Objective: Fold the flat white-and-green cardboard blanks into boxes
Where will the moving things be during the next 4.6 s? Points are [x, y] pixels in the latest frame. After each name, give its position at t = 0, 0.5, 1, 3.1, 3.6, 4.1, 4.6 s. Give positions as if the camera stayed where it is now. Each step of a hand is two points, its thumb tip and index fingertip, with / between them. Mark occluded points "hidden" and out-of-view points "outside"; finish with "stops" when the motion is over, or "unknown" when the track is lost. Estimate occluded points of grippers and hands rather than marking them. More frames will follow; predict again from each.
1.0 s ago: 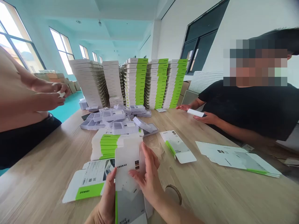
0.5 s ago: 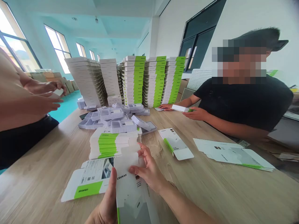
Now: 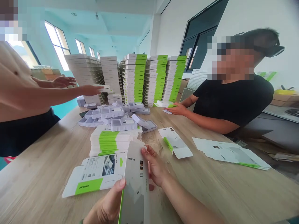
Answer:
white-and-green cardboard box blank: [135, 187] [138, 187] [138, 184] outside [148, 223] outside outside
left hand: [122, 177]/[146, 177] [131, 187]/[145, 169] [129, 186]/[148, 176] unknown
right hand: [141, 147]/[143, 152] [144, 147]/[140, 154] [144, 149]/[138, 155] outside/[164, 201] [187, 220]/[165, 185] [131, 194]/[128, 194] outside/[113, 189]

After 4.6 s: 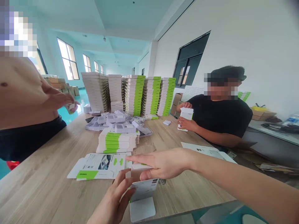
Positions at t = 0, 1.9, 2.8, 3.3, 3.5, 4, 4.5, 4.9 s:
white-and-green cardboard box blank: [143, 191] [144, 178] [152, 189] [152, 186] [154, 185] [153, 184] [154, 185] [156, 185]
right hand: [142, 178]/[124, 159] [143, 168]/[142, 169] [163, 170]/[159, 176] [158, 162]/[160, 172] [156, 162]/[159, 169] [156, 169]/[162, 165] [161, 164]/[159, 164] [166, 163]/[161, 165]

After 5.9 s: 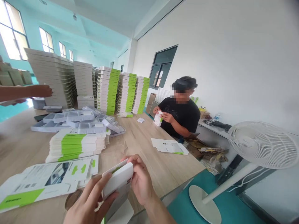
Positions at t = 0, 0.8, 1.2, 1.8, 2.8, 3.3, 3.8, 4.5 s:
white-and-green cardboard box blank: [118, 189] [116, 187] [118, 185] [118, 184] [123, 188] [122, 183] [117, 187] [107, 198]
left hand: [110, 194]/[109, 175] [112, 192]/[108, 178] [106, 177]/[110, 174] [118, 183]/[117, 174] [122, 191]/[121, 181] [123, 187]/[120, 172] [106, 175]/[111, 177] [88, 179]/[97, 173]
right hand: [127, 165]/[130, 165] [125, 165]/[126, 168] [127, 166]/[124, 166] [129, 164]/[128, 161] [119, 175]/[130, 149] [127, 160]/[123, 166] [130, 161]/[120, 170] [119, 180]/[118, 166]

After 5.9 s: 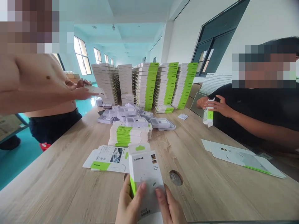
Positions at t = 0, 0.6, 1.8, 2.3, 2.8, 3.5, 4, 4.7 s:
white-and-green cardboard box blank: [146, 182] [191, 146] stops
white-and-green cardboard box blank: [108, 159] [108, 159] [132, 156] [147, 167] [153, 177] [148, 151] [153, 151] [154, 155]
left hand: [140, 175]/[137, 169] [117, 171]/[117, 160] [116, 156]/[119, 149] [141, 162]/[136, 160] [144, 170]/[155, 165] [145, 149]/[144, 152] [146, 155]/[131, 137] [147, 157]/[133, 150]
right hand: [157, 187]/[150, 182] [184, 157]/[181, 154] [155, 146]/[149, 143] [152, 144]/[153, 141] [158, 142]/[159, 146] [153, 143]/[149, 152] [157, 145]/[158, 132] [157, 146]/[162, 147]

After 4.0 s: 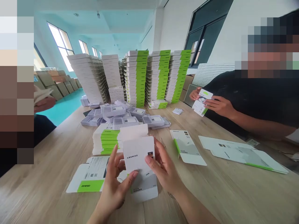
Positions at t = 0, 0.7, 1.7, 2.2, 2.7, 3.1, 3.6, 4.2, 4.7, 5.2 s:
white-and-green cardboard box blank: [140, 165] [142, 171] outside hidden hidden hidden hidden outside [156, 211] [155, 206]
left hand: [133, 169]/[114, 145] [134, 172]/[118, 162] [133, 223]/[142, 203] outside unknown
right hand: [147, 156]/[148, 136] [146, 157]/[153, 156] [158, 162]/[140, 172] outside/[142, 222] unknown

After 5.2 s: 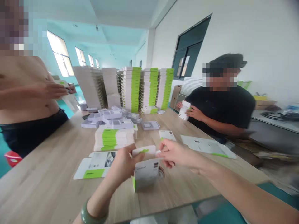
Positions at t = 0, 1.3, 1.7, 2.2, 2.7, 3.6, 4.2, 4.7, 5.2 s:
white-and-green cardboard box blank: [146, 169] [144, 173] [150, 169] [150, 168] [150, 167] [150, 166] [150, 166] [152, 170] [149, 170]
left hand: [146, 154]/[138, 159] [139, 169]/[141, 168] [139, 167]/[137, 158] [143, 170]/[148, 157] [142, 169]/[146, 159] [140, 160]/[142, 163] [141, 161]/[143, 163] [141, 165]/[143, 165] [137, 163]/[144, 164]
right hand: [155, 156]/[160, 153] [155, 153]/[148, 158] [155, 152]/[153, 153] [156, 152]/[154, 157] [156, 151]/[158, 157] unknown

